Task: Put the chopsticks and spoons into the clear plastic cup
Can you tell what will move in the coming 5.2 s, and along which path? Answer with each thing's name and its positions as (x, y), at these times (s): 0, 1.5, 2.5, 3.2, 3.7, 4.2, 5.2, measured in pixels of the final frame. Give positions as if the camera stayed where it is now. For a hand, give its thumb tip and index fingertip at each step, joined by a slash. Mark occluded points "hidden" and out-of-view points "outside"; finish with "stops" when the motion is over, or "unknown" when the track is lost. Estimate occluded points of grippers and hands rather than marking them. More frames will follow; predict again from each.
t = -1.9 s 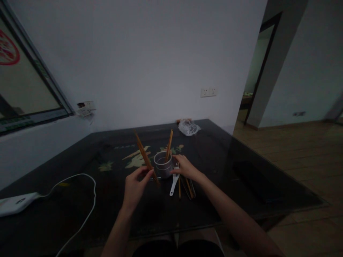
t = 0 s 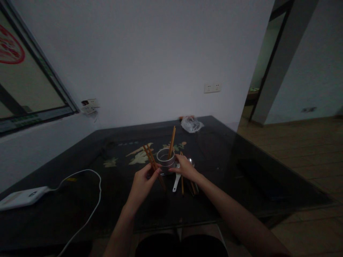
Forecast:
bunch of wooden chopsticks: (155, 167) (139, 142) (163, 141) stops
left hand: (160, 170)/(160, 167) (145, 145)/(144, 143) (167, 144)/(164, 146) (166, 143)/(163, 147) (167, 144)/(164, 147) (163, 143)/(164, 143) (170, 171)/(166, 154)

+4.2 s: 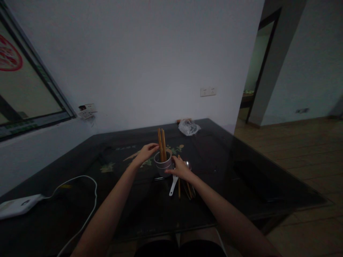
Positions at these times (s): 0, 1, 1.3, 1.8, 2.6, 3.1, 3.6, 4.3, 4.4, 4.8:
slim metal spoon with a small bowl: hidden hidden hidden hidden hidden hidden hidden (186, 174) (185, 171) (197, 167)
left hand: (160, 147)/(160, 147) (167, 175)/(163, 158) (168, 174)/(162, 157) (168, 174)/(162, 158) (165, 180)/(170, 176) (176, 184)/(180, 183) (176, 185)/(172, 188) (175, 183)/(173, 187) (175, 183)/(173, 188) (174, 183)/(172, 185)
right hand: (166, 172)/(169, 159) (168, 171)/(169, 159) (171, 170)/(170, 157) (182, 157)/(182, 158) (183, 158)/(183, 160) (181, 161)/(184, 165) (180, 176)/(182, 177) (181, 175)/(184, 176) (184, 172)/(185, 173) (197, 167)/(198, 168)

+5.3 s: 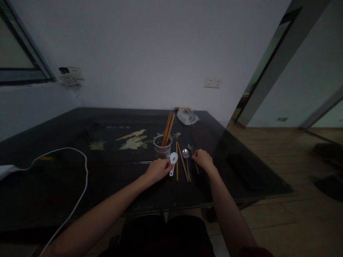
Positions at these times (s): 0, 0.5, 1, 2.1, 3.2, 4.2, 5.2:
bunch of wooden chopsticks: (181, 163) (181, 163) (181, 163) (181, 163) (179, 158) (184, 140) (185, 140)
left hand: (172, 165)/(169, 169) (171, 162)/(168, 167) (169, 163)/(166, 167) (171, 163)/(169, 164) (172, 166)/(171, 164) (172, 163)/(171, 162) (155, 146)/(153, 136)
right hand: (194, 157)/(194, 158) (193, 158)/(194, 159) (191, 150)/(193, 155) (174, 150)/(179, 146) (175, 145)/(179, 146) (185, 134)/(187, 137) (182, 141)/(184, 141)

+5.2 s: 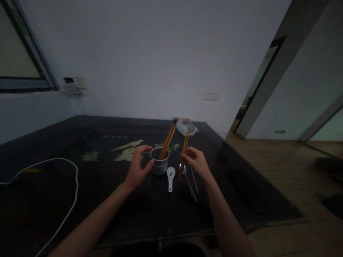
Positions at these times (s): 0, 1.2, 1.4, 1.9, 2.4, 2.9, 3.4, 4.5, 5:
bunch of wooden chopsticks: (184, 156) (196, 141) (191, 128) (169, 139) (166, 142) stops
left hand: (152, 160)/(151, 150) (160, 171)/(158, 154) (162, 171)/(159, 154) (161, 171)/(159, 156) stops
right hand: (181, 155)/(182, 154) (194, 141)/(195, 142) (189, 130)/(190, 131) (167, 138)/(170, 142) (165, 143)/(168, 147) (165, 144)/(169, 148) (164, 146)/(166, 147) (166, 147)/(167, 149) (167, 148)/(167, 148)

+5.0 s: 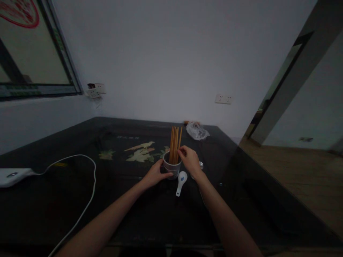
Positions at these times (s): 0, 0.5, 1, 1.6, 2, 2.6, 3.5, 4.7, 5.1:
large metal spoon: (199, 188) (199, 188) (199, 188) (199, 188) (199, 188) (199, 188) (197, 173) (179, 179) (170, 143)
left hand: (172, 174)/(171, 160) (172, 174)/(170, 159) (172, 172)/(168, 153) (159, 160)/(161, 156) (178, 185)/(182, 184) (179, 186)/(182, 187) (180, 186)/(183, 187) (179, 173)/(176, 172) (169, 140)/(166, 140)
right hand: (179, 151)/(178, 152) (181, 149)/(179, 150) (202, 157)/(198, 159) (202, 171)/(203, 171) (200, 174)/(203, 173) (202, 173)/(204, 173) (193, 169)/(194, 174) (180, 175)/(181, 179) (184, 165)/(184, 163)

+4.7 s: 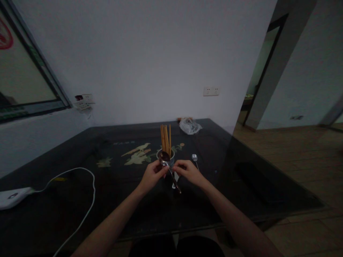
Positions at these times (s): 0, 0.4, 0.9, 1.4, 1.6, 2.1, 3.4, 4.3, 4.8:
large metal spoon: (171, 173) (158, 141) (161, 140) (166, 151) stops
left hand: (170, 167)/(168, 167) (157, 138)/(156, 139) (159, 135)/(158, 137) (166, 148)/(161, 152) (165, 149)/(162, 152) (163, 148)/(160, 150) (155, 151)/(155, 152) (163, 165)/(165, 153) (166, 171)/(166, 154)
right hand: (172, 168)/(174, 173) (177, 160)/(177, 158) (174, 169)/(174, 154) (171, 171)/(172, 155) (171, 171)/(172, 155) (171, 170)/(172, 155) (175, 166)/(176, 154) (195, 162)/(198, 162) (197, 162)/(198, 163)

